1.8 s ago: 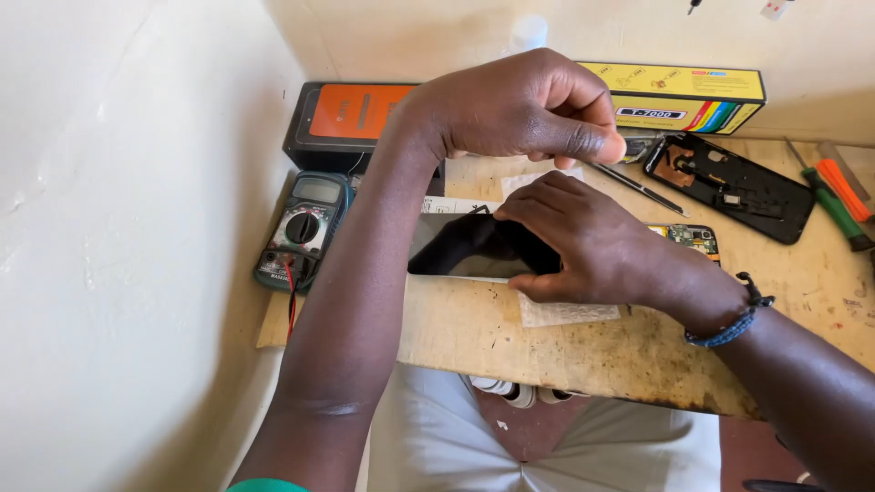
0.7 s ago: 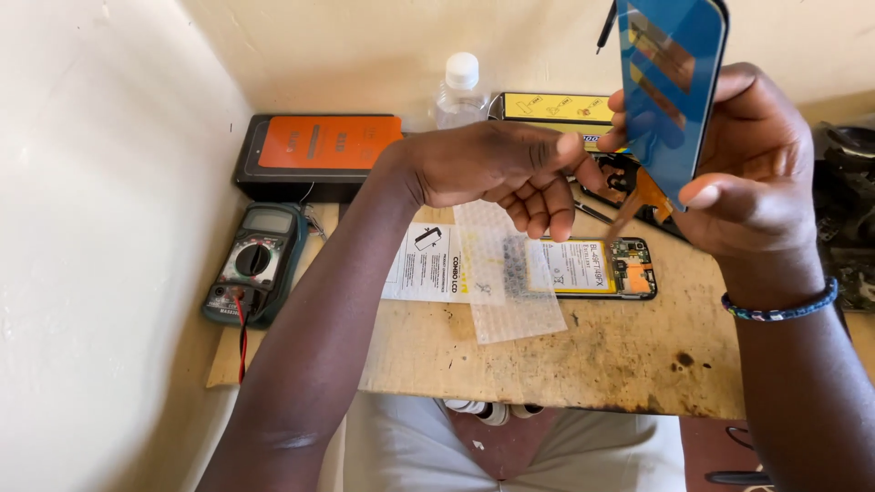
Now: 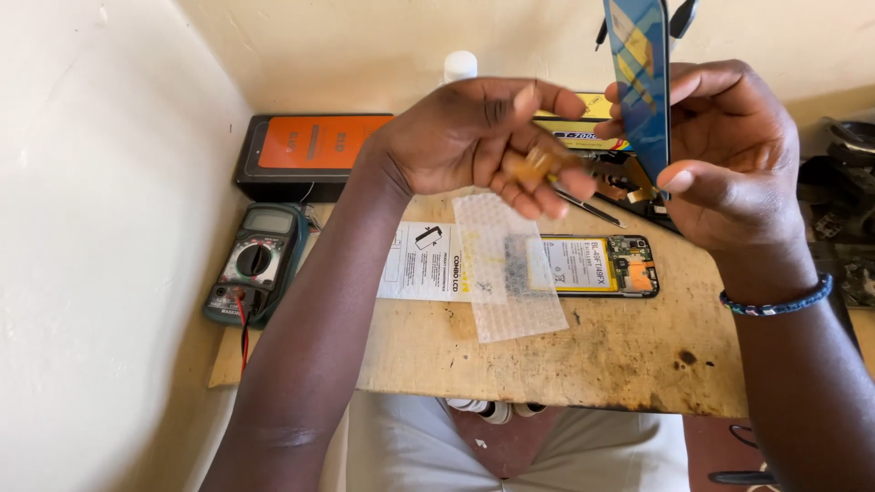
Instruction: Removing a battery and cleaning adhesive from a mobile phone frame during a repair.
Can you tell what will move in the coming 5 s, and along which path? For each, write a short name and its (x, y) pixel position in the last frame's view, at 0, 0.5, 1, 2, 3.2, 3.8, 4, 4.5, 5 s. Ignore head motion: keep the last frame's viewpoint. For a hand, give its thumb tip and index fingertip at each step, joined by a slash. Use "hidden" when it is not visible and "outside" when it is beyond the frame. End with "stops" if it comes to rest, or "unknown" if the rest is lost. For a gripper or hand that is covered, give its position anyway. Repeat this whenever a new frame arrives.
phone display with blue backing: (640, 79) (577, 107) (590, 133) (546, 250) (603, 142) (367, 48) (329, 100) (316, 134) (306, 143)
bubble wrap sleeve: (509, 267) (509, 267) (509, 267) (507, 290) (557, 208) (377, 120) (347, 156) (341, 179) (300, 174)
left hand: (525, 99)/(579, 124) (578, 141)/(585, 136) (574, 151)/(554, 164) (484, 251)/(463, 203) (523, 228)/(526, 238) (665, 328)/(630, 301) (640, 278)/(644, 274) (615, 256)/(616, 241) (617, 245)/(610, 242)
right hand: (668, 177)/(673, 99) (632, 176)/(594, 129) (571, 174)/(555, 150) (540, 269)/(581, 252) (623, 172)/(606, 158) (383, 61)/(406, 50) (334, 104)/(352, 98) (323, 138)/(306, 95) (322, 198)/(322, 126)

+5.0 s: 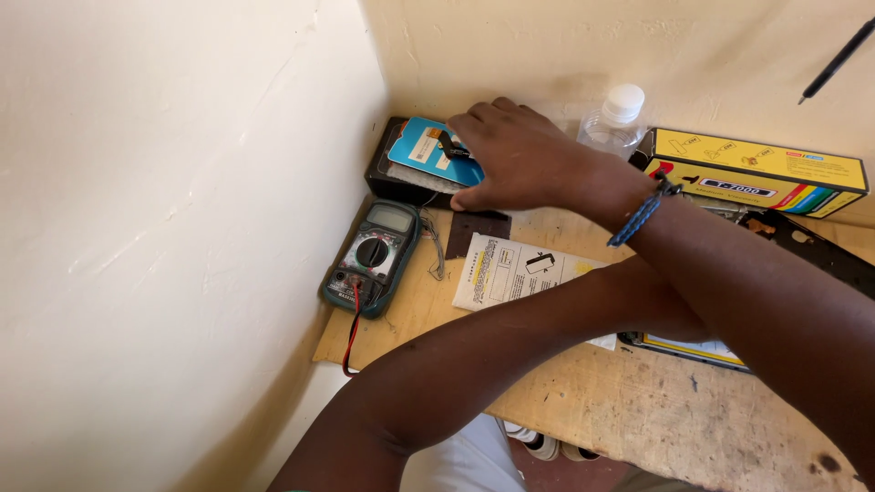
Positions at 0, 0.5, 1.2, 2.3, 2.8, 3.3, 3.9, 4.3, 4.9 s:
bubble wrap sleeve: (435, 180) (466, 177) stops
phone frame with circuit board: (690, 347) (690, 347) (690, 347) (690, 347) (690, 347) (690, 347) (723, 311) stops
yellow-edged phone battery: (690, 348) (690, 348) (690, 348) (690, 348) (690, 348) (690, 348) (731, 309) stops
left hand: (764, 314)/(751, 307) (760, 305)/(728, 305) (736, 292)/(721, 297) (683, 270)/(676, 269) (719, 366)/(706, 290) (714, 377)/(719, 290) (711, 358)/(718, 276) (708, 357)/(707, 284) (706, 351)/(708, 280)
right hand: (451, 207)/(462, 137) (510, 165)/(505, 146) (553, 213)/(558, 212) unknown

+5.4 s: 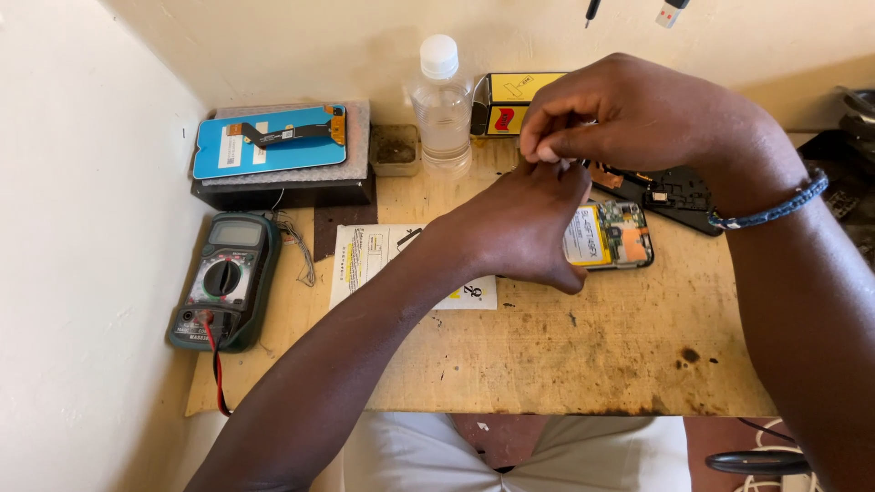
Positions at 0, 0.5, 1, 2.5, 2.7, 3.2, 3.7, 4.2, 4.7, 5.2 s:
phone frame with circuit board: (577, 238) (579, 209) (539, 202) (538, 211) (535, 211) (523, 202) (520, 198) (491, 188) (478, 202) (465, 187)
yellow-edged phone battery: (580, 236) (559, 213) (546, 222) (538, 234) (537, 232) (531, 220) (525, 215) (503, 204) (495, 215) (579, 217)
left hand: (573, 286)/(575, 197) (578, 253)/(577, 161) (563, 181)/(554, 147) (532, 155)/(535, 172) (525, 145)/(510, 174) (508, 130)/(492, 163) (497, 122)/(482, 158) (470, 108)/(464, 150) (460, 120)/(460, 160) (438, 99)/(436, 139)
right hand: (548, 149)/(530, 158) (571, 102)/(558, 103) (564, 106)/(547, 102) (557, 126)/(555, 129) (556, 123)/(554, 128) (585, 104)/(562, 96) (589, 127)/(568, 91) (561, 153)/(536, 132) (505, 202)/(532, 158) (614, 178)/(618, 145)

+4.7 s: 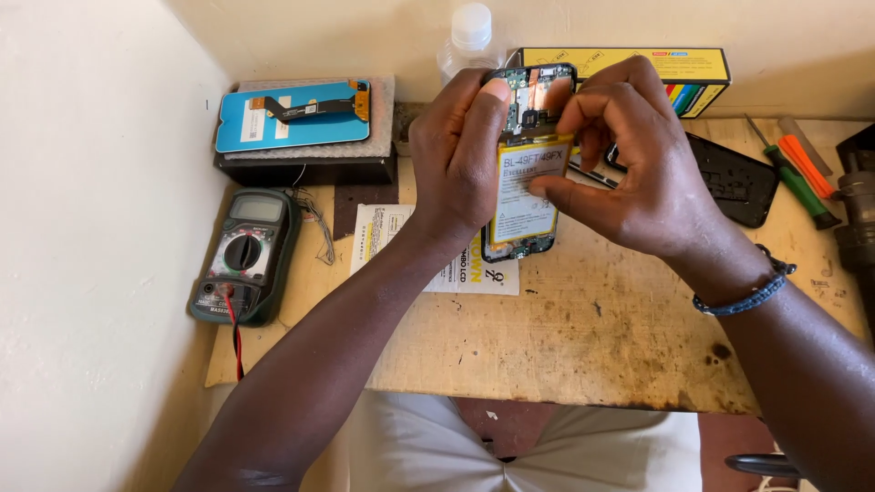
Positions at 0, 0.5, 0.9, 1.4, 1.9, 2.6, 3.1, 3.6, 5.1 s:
phone frame with circuit board: (526, 164) (520, 143) (514, 135) (548, 172) (548, 200) (558, 187) (561, 189) (570, 184) (568, 197)
yellow-edged phone battery: (529, 191) (621, 196) (590, 258) (597, 273) stops
left hand: (494, 91)/(492, 134) (473, 66)/(469, 111) (464, 56)/(491, 70) (518, 88)/(504, 130) (553, 103)/(560, 119) (530, 84)/(506, 135) (534, 90)/(538, 140) (529, 109)/(507, 146) (609, 160)/(602, 104)
right hand: (535, 183)/(568, 135) (655, 160)/(662, 124) (609, 218)/(610, 215) (604, 114)/(589, 116) (591, 132)/(580, 124) (607, 119)/(608, 103) (609, 104)/(601, 107) (620, 96)/(614, 101) (610, 120)/(595, 91)

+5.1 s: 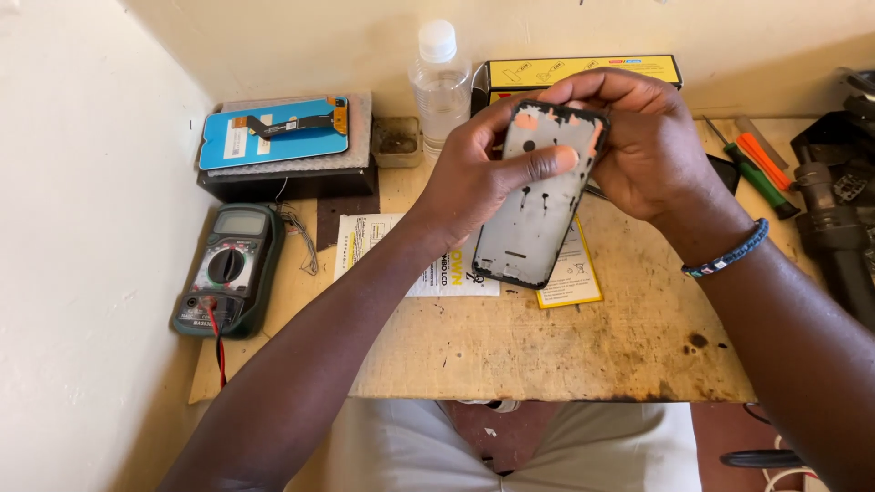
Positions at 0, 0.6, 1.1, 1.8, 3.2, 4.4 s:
phone frame with circuit board: (537, 194) (517, 164) (501, 158) (503, 172) (497, 171) (492, 177)
black metal tweezers: (591, 186) (591, 186) (558, 180) (607, 109) (617, 109) (600, 122)
left hand: (568, 154)/(561, 105) (529, 109)/(533, 72) (454, 59)/(534, 49) (466, 71)/(538, 78) (456, 61)/(534, 74) (456, 70)/(532, 72)
right hand: (572, 121)/(554, 94) (589, 94)/(579, 104) (580, 186)/(593, 184) (577, 105)/(579, 49) (539, 127)/(558, 111) (535, 125)/(551, 106)

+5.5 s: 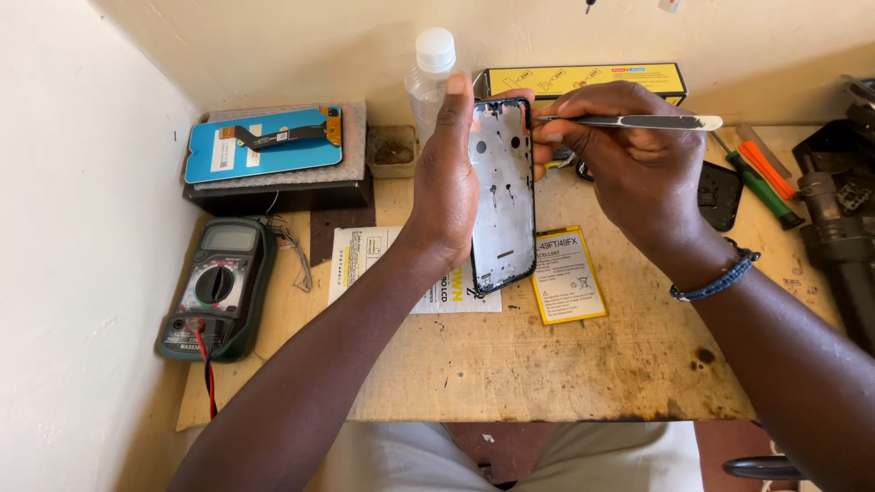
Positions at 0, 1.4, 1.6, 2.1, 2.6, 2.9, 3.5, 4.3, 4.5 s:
black metal tweezers: (632, 122) (612, 142) (613, 139) (604, 159) (596, 163) (600, 156) (592, 164) stops
left hand: (454, 77)/(535, 93) (453, 88)/(535, 96) (453, 91)/(534, 100) (449, 90)/(527, 92) (446, 89)/(526, 90) (449, 90)/(518, 89) (441, 94)/(514, 98) (440, 99)/(511, 94) (441, 96)/(510, 91)
right hand: (550, 127)/(562, 118) (538, 127)/(548, 125) (538, 123)/(550, 116) (529, 142)/(538, 132) (528, 147)/(534, 140) (523, 150)/(532, 139) (518, 171)/(525, 151) (532, 193)/(537, 191) (532, 203)/(537, 197)

